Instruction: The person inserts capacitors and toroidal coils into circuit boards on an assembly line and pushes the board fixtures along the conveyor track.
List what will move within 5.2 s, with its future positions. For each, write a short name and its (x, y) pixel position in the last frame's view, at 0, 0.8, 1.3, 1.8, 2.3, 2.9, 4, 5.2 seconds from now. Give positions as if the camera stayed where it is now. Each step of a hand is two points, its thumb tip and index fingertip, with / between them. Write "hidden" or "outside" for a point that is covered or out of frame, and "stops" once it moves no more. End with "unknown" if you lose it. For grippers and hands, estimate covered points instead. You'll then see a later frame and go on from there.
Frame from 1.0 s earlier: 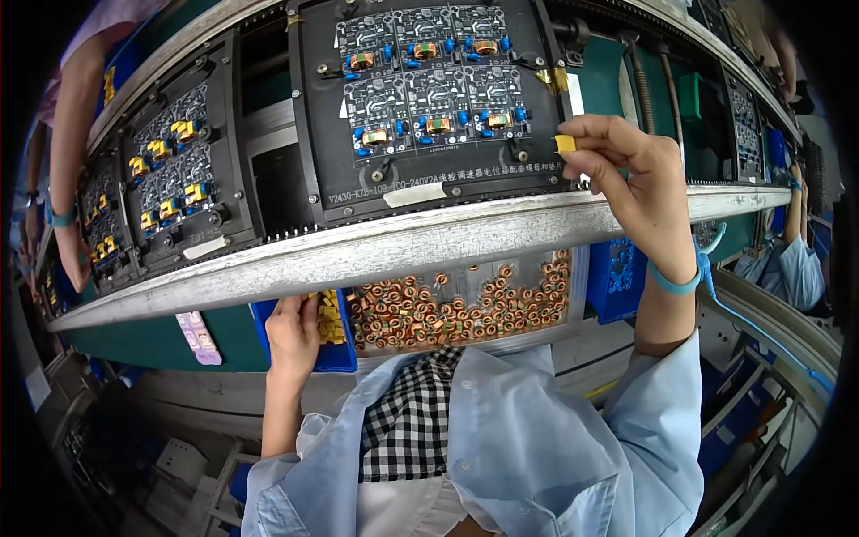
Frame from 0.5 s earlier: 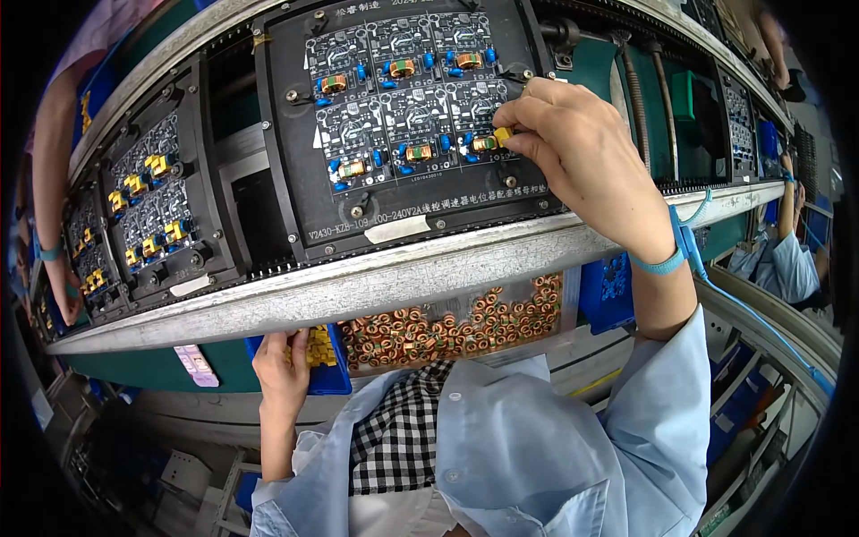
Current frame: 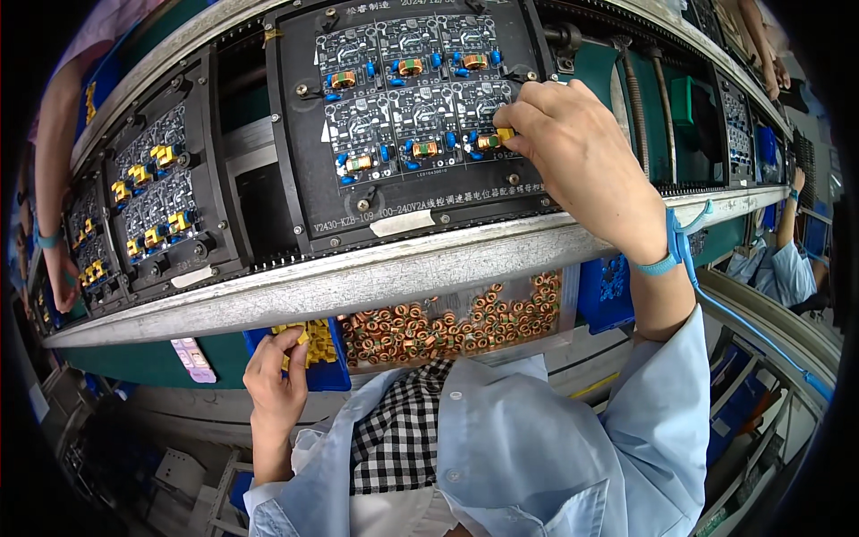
yellow box capacitor: (302, 337) (361, 136) (379, 139) (373, 141) (370, 146) hidden (360, 189) (360, 189)
yellow box capacitor: hidden hidden hidden hidden hidden hidden (582, 372) (410, 263)
left hand: (300, 345)/(298, 331) (332, 152)/(352, 132) (364, 146)/(360, 145) (356, 147)/(352, 144) (349, 150)/(348, 141) (336, 146)/(333, 142) (313, 248)/(313, 221) (322, 323)/(323, 304)
right hand: (522, 133)/(516, 122) (330, 368)/(328, 361) (294, 342)/(301, 342) (298, 341)/(296, 333) (300, 352)/(301, 343) (304, 370)/(305, 364) (494, 272)/(482, 255) (457, 110)/(456, 100)

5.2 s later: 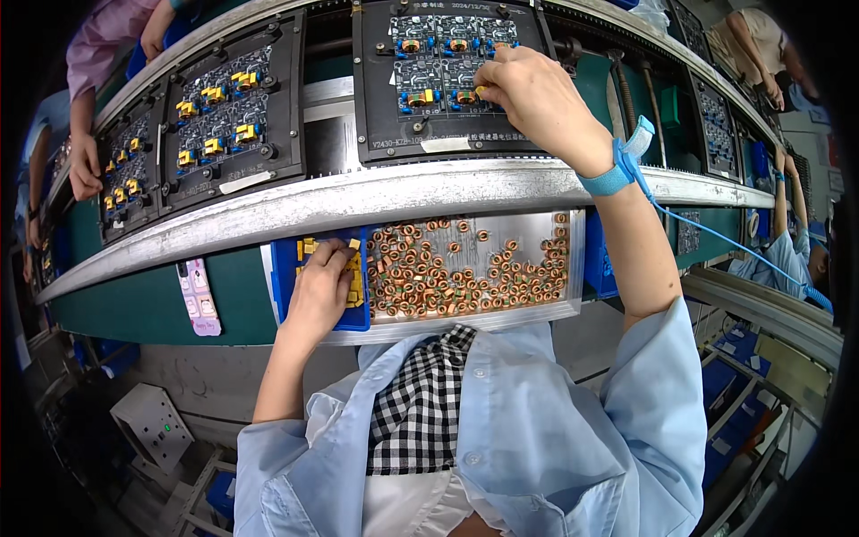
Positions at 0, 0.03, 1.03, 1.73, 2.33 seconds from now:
yellow box capacitor: (481, 91) (480, 93) (470, 106) (537, 116) (537, 116)
black circuit board fixture: (454, 78) (454, 78) (454, 78) (454, 78) (428, 61)
black circuit board fixture: (715, 128) (715, 128) (715, 128) (716, 129) (690, 116)
left hand: (345, 275)/(349, 256) (345, 275)/(349, 256) (345, 272)/(349, 253) (611, 195)/(606, 168) (563, 154)/(538, 143)
right hand: (487, 84)/(486, 78) (486, 84)/(486, 78) (483, 89)/(479, 81) (690, 144)/(696, 149) (618, 126)/(622, 127)

